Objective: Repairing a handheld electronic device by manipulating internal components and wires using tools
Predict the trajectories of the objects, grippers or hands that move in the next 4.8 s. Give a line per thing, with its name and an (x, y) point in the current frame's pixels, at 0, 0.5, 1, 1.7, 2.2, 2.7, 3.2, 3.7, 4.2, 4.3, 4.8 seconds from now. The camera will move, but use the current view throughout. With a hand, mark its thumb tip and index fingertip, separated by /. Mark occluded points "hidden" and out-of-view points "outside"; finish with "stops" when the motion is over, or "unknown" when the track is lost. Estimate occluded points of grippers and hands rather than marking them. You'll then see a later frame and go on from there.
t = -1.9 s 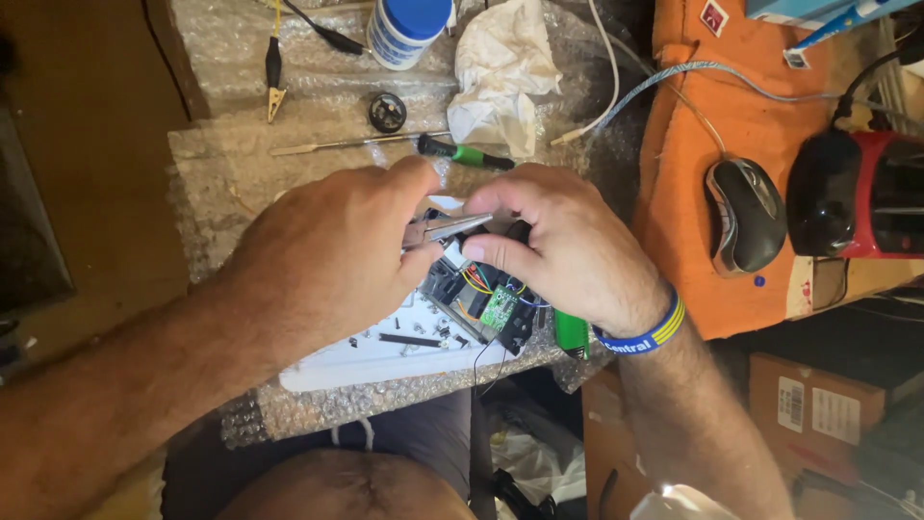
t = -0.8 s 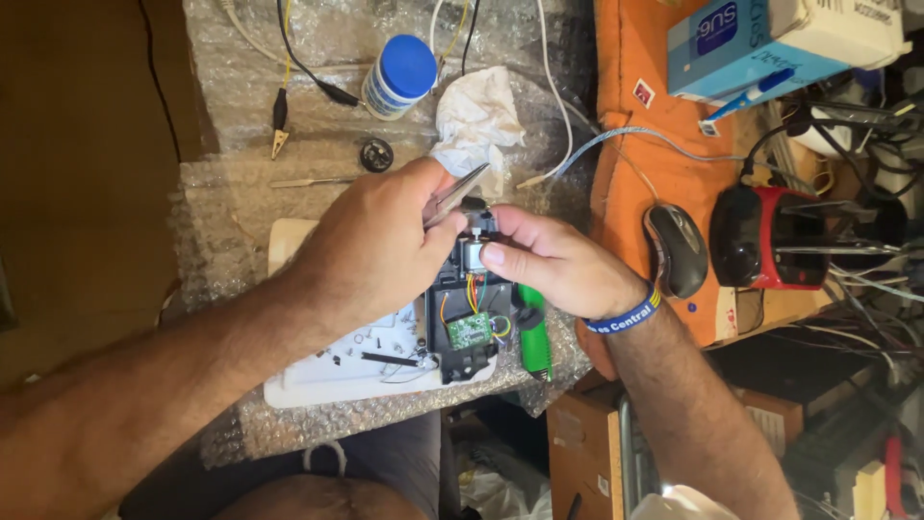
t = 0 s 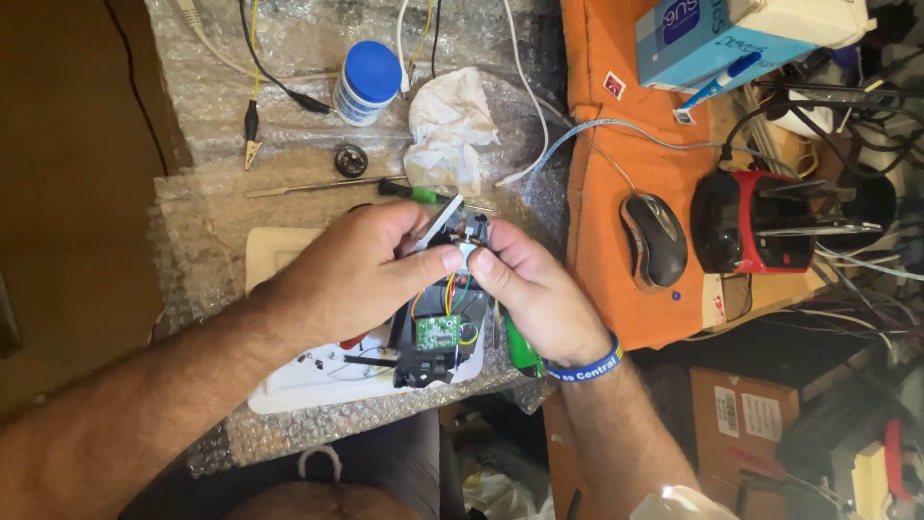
metal needle-nose pliers: (435, 225) (438, 254) (446, 272) (443, 294) (438, 300) (440, 298) (439, 298) (440, 278) (432, 271) (432, 275) (440, 309)
black plastic device with circuit board: (443, 303) (446, 305) (453, 305) (464, 302) (470, 301) (467, 304) (467, 307) (462, 302) (458, 302) (462, 302) (470, 318)
small silver motor: (466, 257) (472, 271) (481, 280) (484, 297) (485, 304) (488, 303) (488, 305) (484, 288) (472, 296) (471, 300) (492, 320)
left hand: (454, 257)/(437, 261) (463, 277)/(420, 275) (468, 288)/(444, 281) (472, 304)/(437, 298) (470, 320)/(441, 305) (476, 312)/(437, 307) (472, 313)/(438, 307) (472, 300)/(434, 290) (462, 299)/(441, 296) (462, 301)/(447, 297) (476, 326)/(450, 314)
right hand: (473, 259)/(446, 236) (480, 279)/(467, 254) (488, 290)/(481, 271) (487, 310)/(484, 284) (489, 306)/(484, 292) (491, 308)/(483, 290) (493, 313)/(485, 292) (491, 301)/(481, 271) (476, 311)/(482, 283) (475, 317)/(481, 287) (494, 329)/(489, 297)

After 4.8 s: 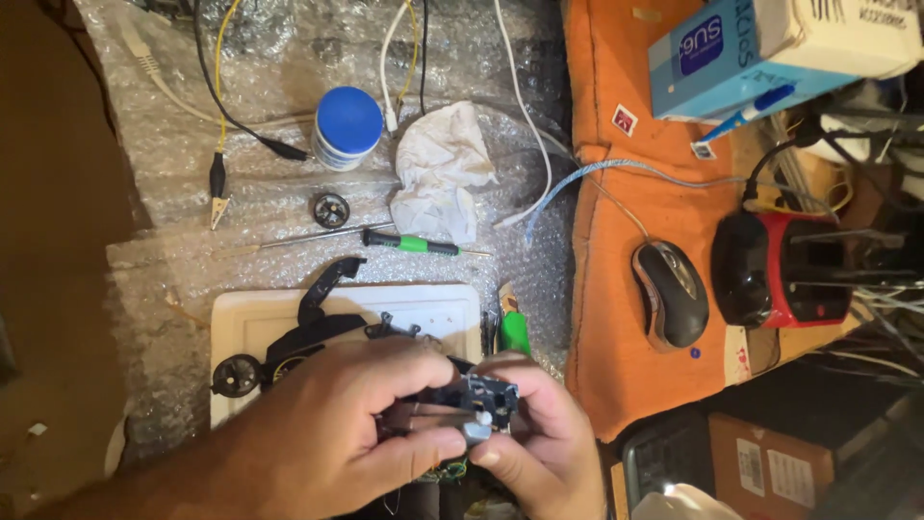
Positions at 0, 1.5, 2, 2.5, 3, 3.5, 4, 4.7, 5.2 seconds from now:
metal needle-nose pliers: (416, 419) (429, 350) (421, 344) (395, 327) (388, 313) (392, 312) (396, 316) (402, 319) (403, 326)
black plastic device with circuit board: (452, 428) (429, 411) (428, 406) (421, 399) (416, 397) (413, 396) (413, 400) stops
small silver motor: (478, 430) (456, 387) (453, 383) (499, 384) hidden hidden hidden hidden hidden
small bent metal clip: hidden hidden hidden (432, 346) (432, 346) (426, 343) (430, 346) (428, 349) (460, 342)
left hand: (458, 442)/(428, 424) (441, 369)/(399, 385) (434, 362)/(387, 382) (414, 345)/(375, 372) (410, 333)/(367, 366) (410, 335)/(379, 361) (412, 342)/(382, 365) (415, 342)/(382, 360) (418, 348)/(377, 372)
right hand: (479, 446)/(477, 393) (463, 396)/(469, 363) (460, 399)/(476, 382) (515, 393)/(520, 373) (477, 349)/(478, 325) (454, 353)/(452, 341) (459, 347)/(460, 347) (458, 343)/(462, 354) (481, 339)/(481, 348)

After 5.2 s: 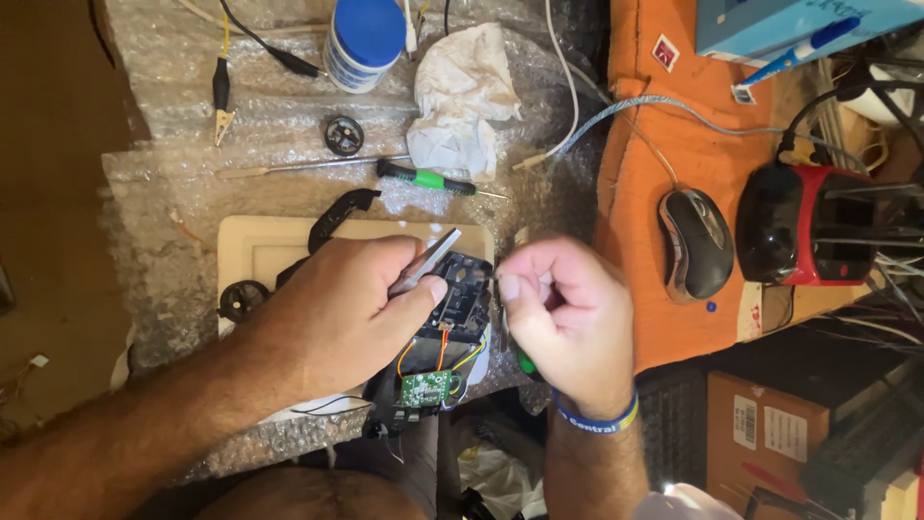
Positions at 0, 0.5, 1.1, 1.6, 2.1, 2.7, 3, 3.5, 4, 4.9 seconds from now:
metal needle-nose pliers: (424, 263) (423, 260) (421, 266) (417, 273) (414, 273) (418, 279) (421, 289) (425, 301) stops
small bent metal clip: (489, 277) (463, 287) (469, 289) (465, 289) (463, 287) (461, 293) (458, 296) (469, 307) (461, 309) (469, 309)
left hand: (439, 286)/(397, 308) (437, 286)/(393, 305) (437, 292)/(395, 309) (440, 294)/(392, 313) (442, 298)/(393, 314) (432, 296)/(381, 312) (434, 304)/(385, 317) (433, 315)/(388, 326) (436, 315)/(382, 326) (461, 336)/(400, 326)
right hand: (508, 278)/(507, 287) (486, 288)/(488, 296) (494, 290)/(496, 294) (491, 300)/(489, 295) (488, 302)/(488, 292) (492, 305)/(489, 295) (487, 315)/(485, 303) (495, 328)/(496, 315) (486, 332)/(490, 313) (490, 332)/(498, 314)

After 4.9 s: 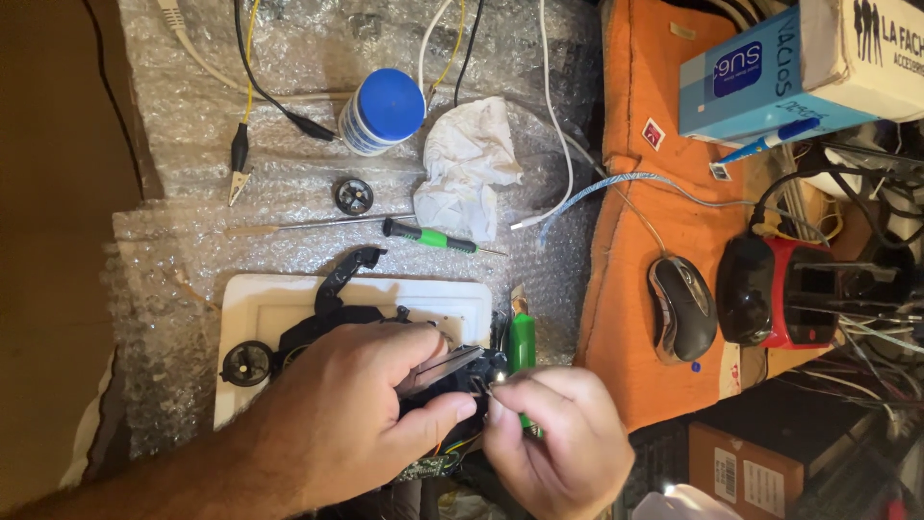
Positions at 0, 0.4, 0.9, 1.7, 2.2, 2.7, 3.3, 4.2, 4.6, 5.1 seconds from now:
metal needle-nose pliers: (435, 370) (433, 369) (435, 382) (437, 382) (440, 382) (441, 390) (438, 390) (438, 387) (438, 381) (432, 354)
small bent metal clip: (479, 386) (474, 379) (480, 385) (479, 387) (479, 389) (479, 392) (469, 393) (469, 391) (481, 388) (550, 414)
left hand: (465, 406)/(406, 396) (465, 402)/(406, 398) (456, 409)/(407, 409) (465, 407)/(409, 405) (475, 407)/(414, 407) (470, 412)/(412, 410) (464, 417)/(412, 412) (464, 415)/(411, 413) (464, 408)/(409, 406) (456, 377)/(405, 382)
right hand: (496, 405)/(504, 386) (493, 394)/(492, 378) (497, 404)/(498, 384) (499, 401)/(501, 385) (493, 404)/(494, 389) (496, 409)/(496, 391) (494, 414)/(493, 392) (494, 414)/(495, 391) (507, 403)/(507, 391) (566, 425)/(563, 422)

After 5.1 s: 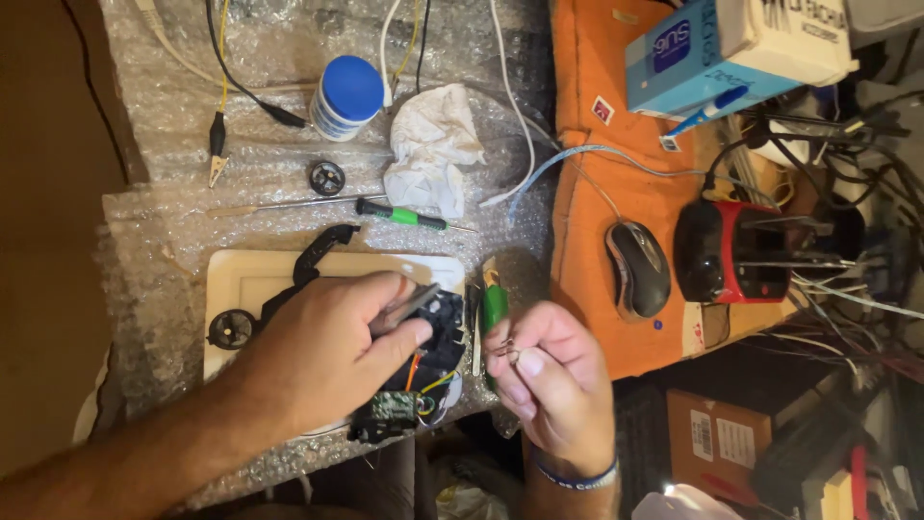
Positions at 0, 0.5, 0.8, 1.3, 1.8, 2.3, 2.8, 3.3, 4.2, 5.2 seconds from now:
black plastic device with circuit board: (413, 365) (416, 361) (418, 363) (415, 368) (418, 364) (420, 372) (424, 332) (419, 368) stops
small bent metal clip: (507, 348) (513, 399) (526, 394) (536, 350) (521, 355) hidden hidden hidden hidden hidden
left hand: (426, 329)/(379, 335) (423, 314)/(383, 322) (424, 319)/(384, 325) (420, 331)/(383, 332) (424, 326)/(386, 329) (427, 330)/(389, 336) (422, 324)/(421, 310) (425, 332)/(416, 315) (417, 345)/(408, 308) (418, 345)/(405, 307)
right hand: (519, 355)/(519, 356) (523, 400)/(529, 402) (544, 390)/(540, 396) (546, 355)/(522, 333) (540, 366)/(528, 353) (537, 380)/(507, 322) (511, 315)/(510, 313) (502, 292)/(510, 262) (454, 302)/(458, 294) (446, 301)/(442, 295)

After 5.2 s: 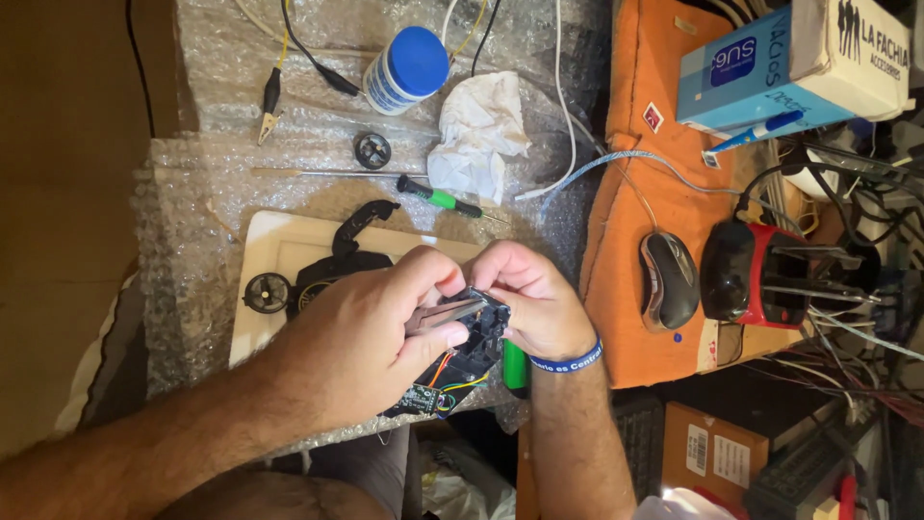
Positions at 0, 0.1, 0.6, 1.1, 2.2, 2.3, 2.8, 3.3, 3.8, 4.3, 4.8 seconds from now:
metal needle-nose pliers: (437, 315) (438, 315) (448, 319) (450, 329) (451, 318) (453, 320) (453, 306) (460, 305) (456, 303) (448, 300) (446, 306)
black plastic device with circuit board: (450, 357) (451, 357) (455, 356) (455, 358) (447, 357) (447, 359) (444, 350) stops
left hand: (454, 337)/(446, 297) (454, 337)/(448, 296) (456, 343)/(449, 302) (456, 341)/(452, 307) (456, 343)/(447, 302) (459, 345)/(446, 303) (461, 332)/(436, 306) (453, 329)/(433, 298) (438, 325)/(429, 296) (441, 324)/(426, 296) (431, 329)/(433, 294)
right hand: (488, 296)/(481, 289) (487, 294)/(481, 289) (488, 295)/(480, 295) (490, 296)/(483, 297) (493, 324)/(482, 302) (488, 322)/(480, 308) (490, 309)/(483, 288) (481, 312)/(475, 288) (471, 311)/(481, 293) (473, 306)/(473, 289) (480, 302)/(477, 296)

